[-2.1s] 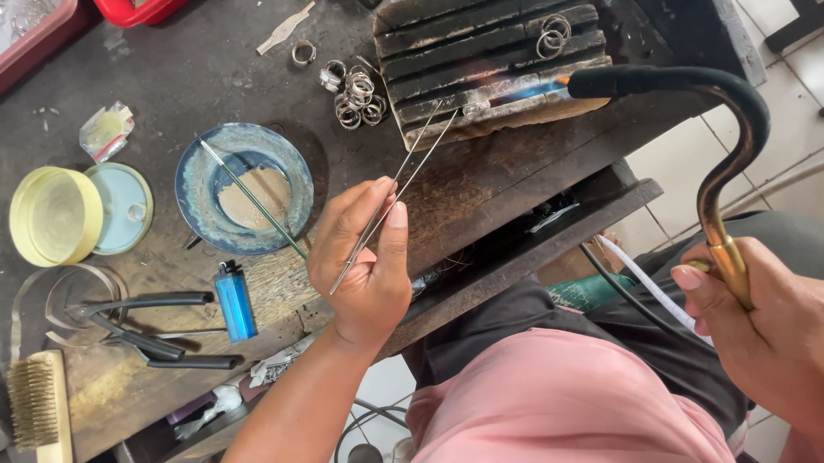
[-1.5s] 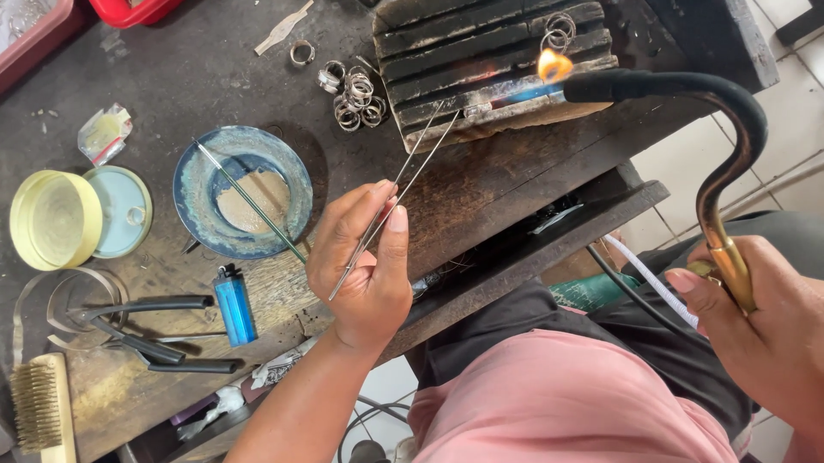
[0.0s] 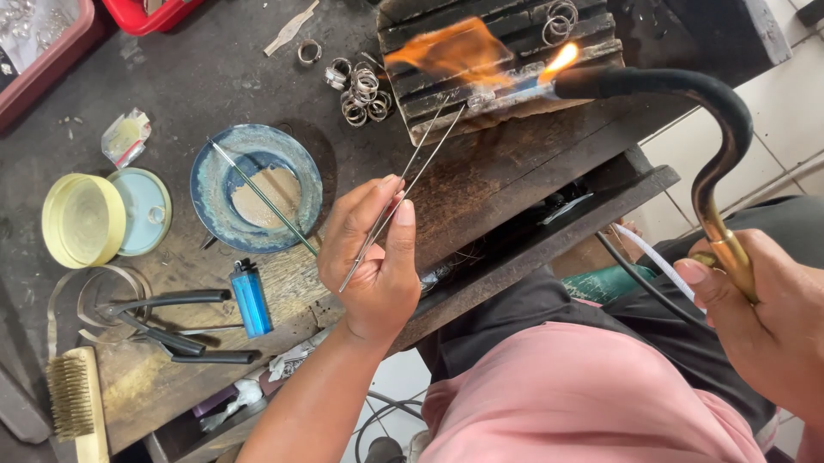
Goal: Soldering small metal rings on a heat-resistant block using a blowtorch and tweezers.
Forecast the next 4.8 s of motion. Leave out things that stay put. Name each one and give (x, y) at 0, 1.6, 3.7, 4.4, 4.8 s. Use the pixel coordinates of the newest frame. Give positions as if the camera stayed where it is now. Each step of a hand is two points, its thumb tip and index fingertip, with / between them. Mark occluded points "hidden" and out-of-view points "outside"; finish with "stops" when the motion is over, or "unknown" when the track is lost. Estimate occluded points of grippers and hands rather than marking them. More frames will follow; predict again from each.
blowtorch with curved black neck and brass handle: (736, 129) (744, 126) hidden (794, 96) (744, 126)
long steel tweezers: (400, 195) (431, 237) (441, 244) (451, 245) (451, 248)
left hand: (401, 205)/(396, 187) (441, 229)/(440, 214) (459, 231)/(447, 221) (475, 239)/(450, 226) (474, 239)/(454, 229)

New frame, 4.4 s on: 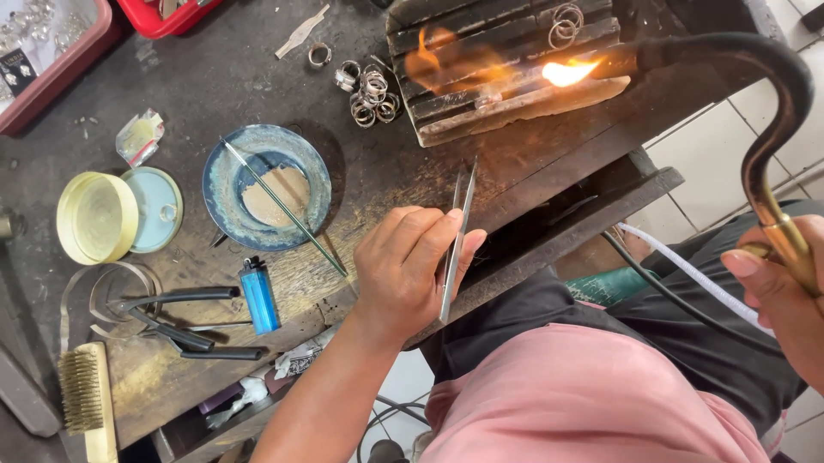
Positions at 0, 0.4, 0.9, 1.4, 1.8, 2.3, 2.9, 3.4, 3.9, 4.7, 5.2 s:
blowtorch with curved black neck and brass handle: (796, 96) (746, 125) (666, 174) (681, 140) (778, 121) (763, 128) (754, 95) (683, 143) (741, 136) (732, 128) (728, 101)
long steel tweezers: (457, 239) (456, 242) (472, 251) (476, 253) (477, 250) (474, 254) (454, 251) (395, 208) (406, 196) stops
left hand: (480, 234)/(456, 220) (479, 234)/(460, 223) (496, 251)/(472, 235) (497, 250)/(475, 234) (498, 246)/(479, 229) (492, 245)/(474, 232) (469, 240)/(454, 230) (392, 201)/(395, 191) (399, 193)/(409, 188) (434, 216)/(441, 191) (573, 370)/(572, 345)
right hand: (733, 260)/(743, 253) (714, 267)/(722, 266) (737, 258)/(755, 239) (752, 233)/(764, 231) (741, 266)/(759, 268) (731, 264)/(754, 253) (739, 247)/(764, 268) (723, 244)/(746, 241) (731, 260)/(757, 239) (732, 258)/(745, 253) (750, 242)/(766, 244)

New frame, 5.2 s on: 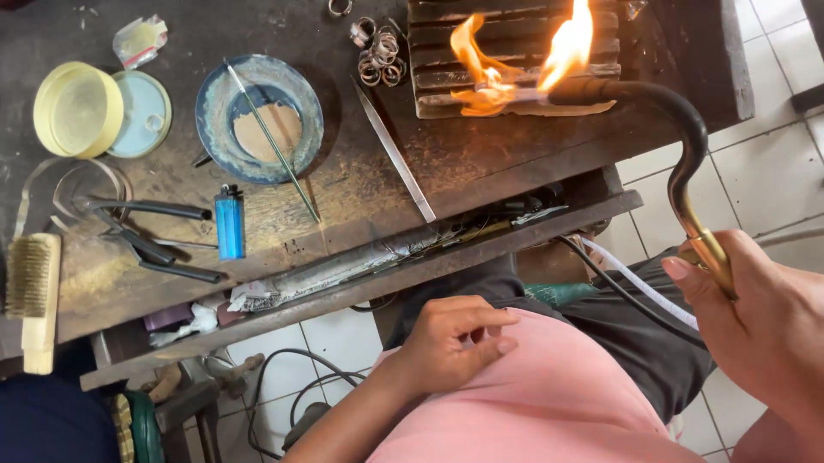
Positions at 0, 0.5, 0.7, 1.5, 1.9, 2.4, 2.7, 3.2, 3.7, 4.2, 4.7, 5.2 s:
blowtorch with curved black neck and brass handle: (694, 135) (713, 96) (711, 101) (767, 65) (791, 50) (681, 123) (653, 145) (622, 156) (683, 155) (698, 161) (710, 163) (592, 186)
long steel tweezers: (395, 150) (395, 150) (395, 150) (395, 150) (395, 150) (395, 150) (395, 150) (395, 150) (387, 151) (376, 144) (357, 133) (350, 131)
left hand: (505, 342)/(510, 321) (389, 355)/(362, 341) (379, 332)/(362, 319) (393, 271)/(389, 268) (405, 262)/(397, 259) (419, 312)/(396, 295) (411, 299)/(426, 267) (375, 156)/(388, 149) (368, 175)/(373, 187) (373, 150)/(372, 132) (364, 132)/(362, 119) (357, 130)/(356, 127)
right hand: (681, 263)/(694, 269) (698, 244)/(709, 253) (696, 245)/(704, 253) unknown

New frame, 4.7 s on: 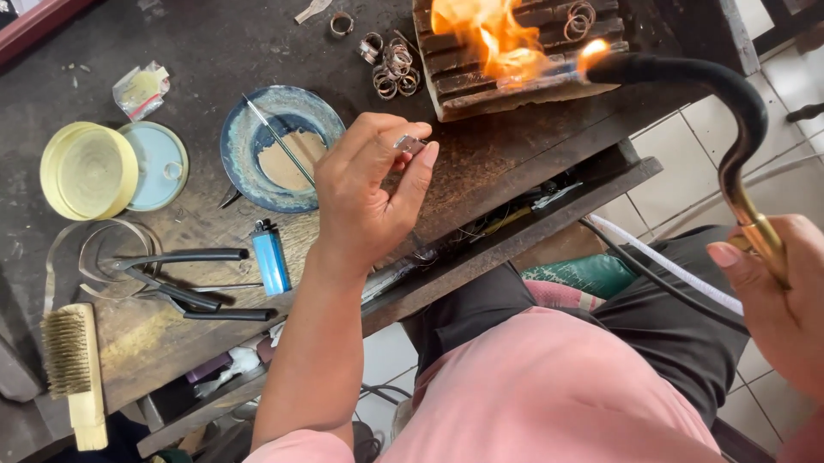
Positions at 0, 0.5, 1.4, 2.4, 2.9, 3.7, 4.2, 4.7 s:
blowtorch with curved black neck and brass handle: (752, 118) (629, 160) (609, 158) (709, 117) (688, 116) (646, 167) (558, 161) (734, 83)
long steel tweezers: (409, 148) (399, 147) (399, 152) (415, 164) (417, 166) (424, 174) (419, 183) (422, 174)
left hand: (429, 146)/(427, 133) (420, 145)/(419, 143) (423, 146)/(420, 141) (447, 158)/(445, 153) (450, 157)/(448, 151) (456, 169)/(445, 151) (457, 173)/(445, 160) (460, 168)/(445, 159)
right hand: (718, 249)/(731, 251) (717, 232)/(744, 233) (705, 226)/(726, 232) (693, 245)/(700, 252) (683, 238)/(696, 248) (707, 243)/(729, 233) (690, 220)/(718, 227) (729, 224)/(747, 223)

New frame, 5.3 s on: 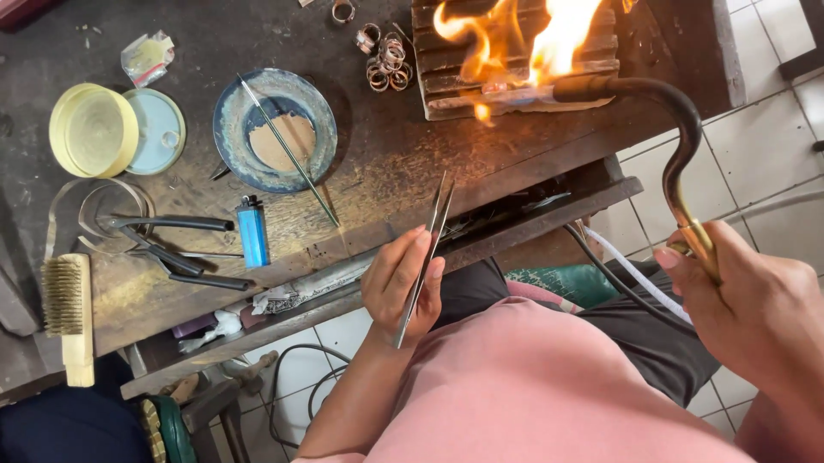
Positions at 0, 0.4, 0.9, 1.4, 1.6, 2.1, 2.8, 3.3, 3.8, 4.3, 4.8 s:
blowtorch with curved black neck and brass handle: (689, 129) (711, 124) (708, 131) (649, 151) (612, 135) (730, 109) (683, 150) (715, 143) (743, 136) (769, 130) (614, 145)
long steel tweezers: (424, 260) (424, 258) (408, 255) (404, 249) stops
left hand: (436, 259)/(426, 236) (434, 262)/(425, 238) (421, 247)/(412, 232) (416, 247)/(404, 233) (412, 245)/(402, 235) (413, 245)/(402, 231) stops
right hand: (674, 251)/(682, 253) (683, 250)/(686, 260) (690, 251)/(701, 263) (707, 249)/(729, 247) (682, 221)/(711, 224) (691, 247)/(703, 249) (665, 263)/(680, 277) unknown

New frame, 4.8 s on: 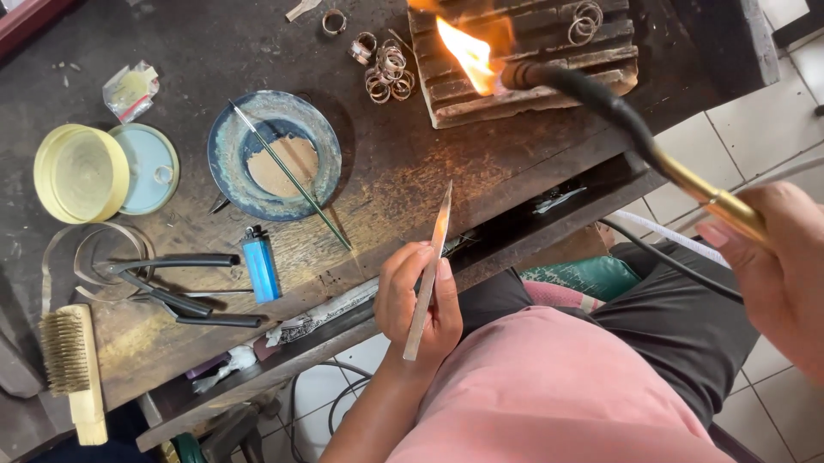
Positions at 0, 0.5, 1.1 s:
blowtorch with curved black neck and brass handle: (641, 139) (807, 107) (764, 127)
right hand: (710, 228)/(732, 229) (748, 259)/(757, 279) (726, 262)/(737, 265)

